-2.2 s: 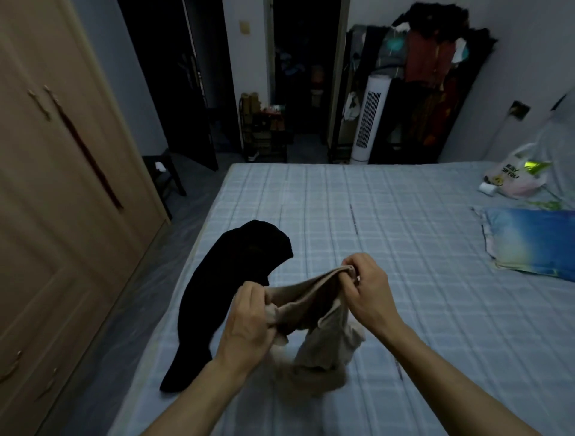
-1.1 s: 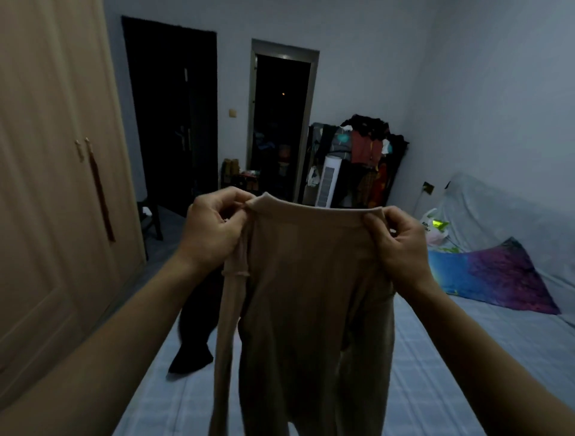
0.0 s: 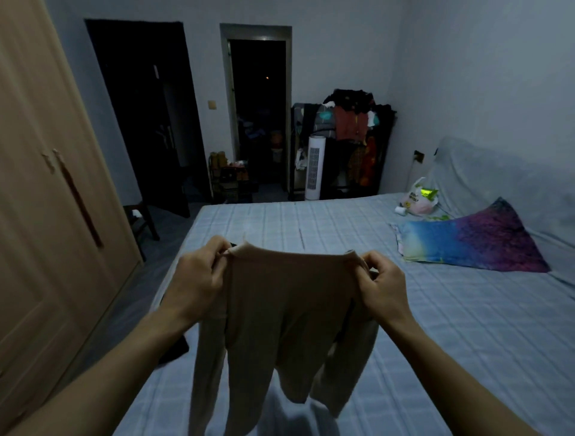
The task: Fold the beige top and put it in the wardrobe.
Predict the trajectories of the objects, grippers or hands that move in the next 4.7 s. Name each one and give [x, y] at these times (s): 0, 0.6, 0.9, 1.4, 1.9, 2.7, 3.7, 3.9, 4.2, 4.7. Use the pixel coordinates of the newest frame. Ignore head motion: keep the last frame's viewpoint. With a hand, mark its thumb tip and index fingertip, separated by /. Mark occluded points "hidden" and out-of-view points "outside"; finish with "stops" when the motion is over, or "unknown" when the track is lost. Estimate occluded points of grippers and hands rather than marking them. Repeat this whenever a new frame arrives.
beige long-sleeved top: [286, 324] [292, 302] [261, 235] [268, 254] [277, 285] [273, 272] [278, 256] [281, 254] [279, 251] [271, 250]
left hand: [228, 252]/[231, 256] [242, 233]/[239, 242] [220, 158]/[219, 162] [234, 247]/[227, 252] [243, 249]/[237, 256] [242, 234]/[241, 238] [267, 235]/[261, 208] [270, 225]/[269, 216] [280, 212]/[274, 210] [278, 202]/[274, 200]
right hand: [350, 258]/[354, 273] [328, 236]/[337, 241] [318, 166]/[320, 169] [308, 240]/[318, 246] [306, 250]/[307, 251] [294, 229]/[299, 234] [283, 214]/[277, 215] [283, 209]/[278, 210] [293, 201]/[286, 200] [290, 251]/[289, 233]

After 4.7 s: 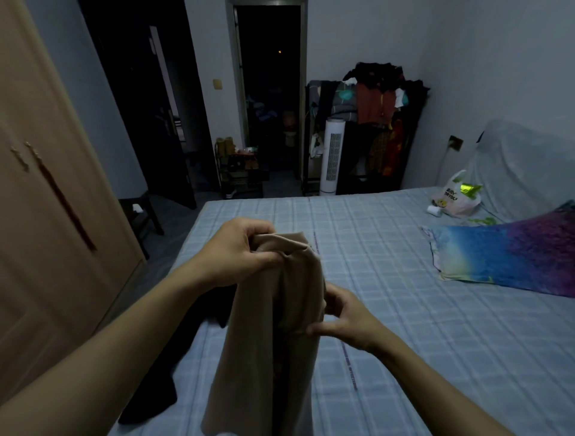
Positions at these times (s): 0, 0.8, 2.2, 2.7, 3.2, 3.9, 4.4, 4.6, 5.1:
beige long-sleeved top: [272, 337] [284, 318] [276, 279] [290, 285] [305, 226] [317, 377] outside outside outside
left hand: [285, 257]/[278, 254] [244, 241]/[237, 231] [226, 234]/[229, 230] [246, 256]/[257, 245] [256, 195]/[259, 195] [261, 414]/[278, 412] outside outside outside
right hand: [304, 328]/[302, 293] [347, 245]/[343, 250] [355, 268]/[357, 267] [383, 293]/[377, 289] [383, 221]/[378, 215] [400, 409]/[402, 408] outside outside outside

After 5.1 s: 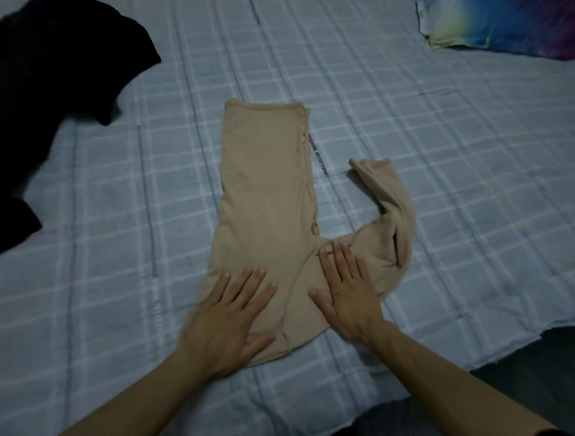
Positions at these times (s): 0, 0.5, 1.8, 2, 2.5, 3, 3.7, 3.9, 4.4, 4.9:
beige long-sleeved top: [271, 234] [278, 222] [339, 148] [294, 120] [259, 182] [261, 195] [268, 226] [267, 231] [258, 231] [251, 239]
left hand: [271, 334]/[270, 286] [323, 240]/[311, 230] [345, 55]/[357, 63] [273, 13]/[301, 28] [229, 122]/[221, 112] [258, 148]/[256, 132] [261, 241]/[253, 213] [258, 245]/[250, 217] [232, 315]/[240, 276] [187, 351]/[222, 320]
right hand: [314, 287]/[327, 250] [359, 226]/[361, 198] [358, 99]/[356, 69] [293, 69]/[294, 38] [261, 136]/[269, 127] [267, 156]/[274, 146] [306, 237]/[308, 216] [316, 243]/[316, 228] [252, 316]/[256, 276] [241, 368]/[248, 309]

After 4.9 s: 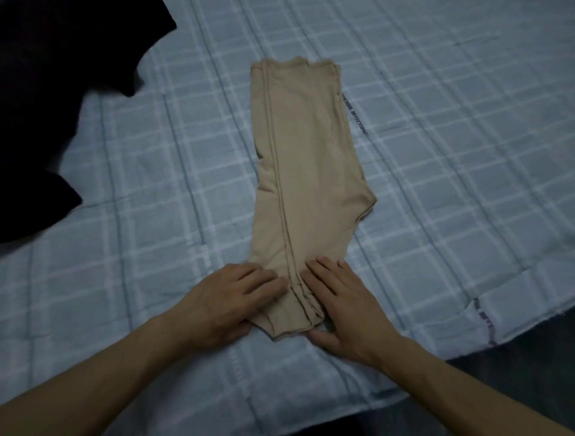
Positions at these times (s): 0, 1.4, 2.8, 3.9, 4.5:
beige long-sleeved top: [304, 198] [317, 185] [293, 158] [293, 156] [294, 188]
left hand: [250, 313]/[281, 282] [288, 185]/[291, 178] [286, 133]/[276, 114] [276, 216]/[284, 192] [277, 246]/[282, 242]
right hand: [304, 329]/[304, 271] [356, 186]/[347, 184] [287, 149]/[289, 123] [338, 203]/[331, 175] [355, 244]/[342, 230]

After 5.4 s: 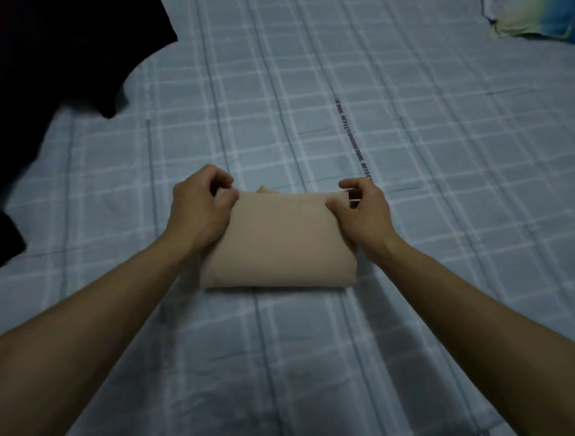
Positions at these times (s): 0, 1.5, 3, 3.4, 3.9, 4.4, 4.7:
left hand: [232, 186]/[230, 182] [268, 258]/[266, 222] unknown
right hand: [328, 197]/[338, 183] [288, 258]/[289, 223] unknown

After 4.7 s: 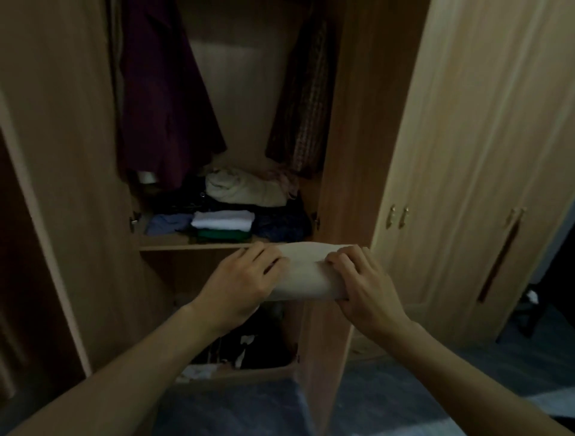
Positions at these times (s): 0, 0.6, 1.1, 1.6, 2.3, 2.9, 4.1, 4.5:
beige long-sleeved top: [304, 271] [246, 230] [239, 201] [225, 193] [228, 190] [225, 205] stops
left hand: [260, 275]/[278, 261] [221, 226]/[230, 226] [220, 204]/[231, 198] [207, 196]/[215, 190] [212, 197]/[219, 192] [217, 214]/[221, 208] [220, 208]/[219, 208] [230, 211]/[230, 209]
right hand: [332, 290]/[328, 258] [267, 246]/[262, 225] [255, 218]/[250, 198] [240, 201]/[235, 191] [238, 198]/[237, 190] [233, 212]/[233, 205] [233, 212]/[240, 208] [248, 218]/[253, 211]

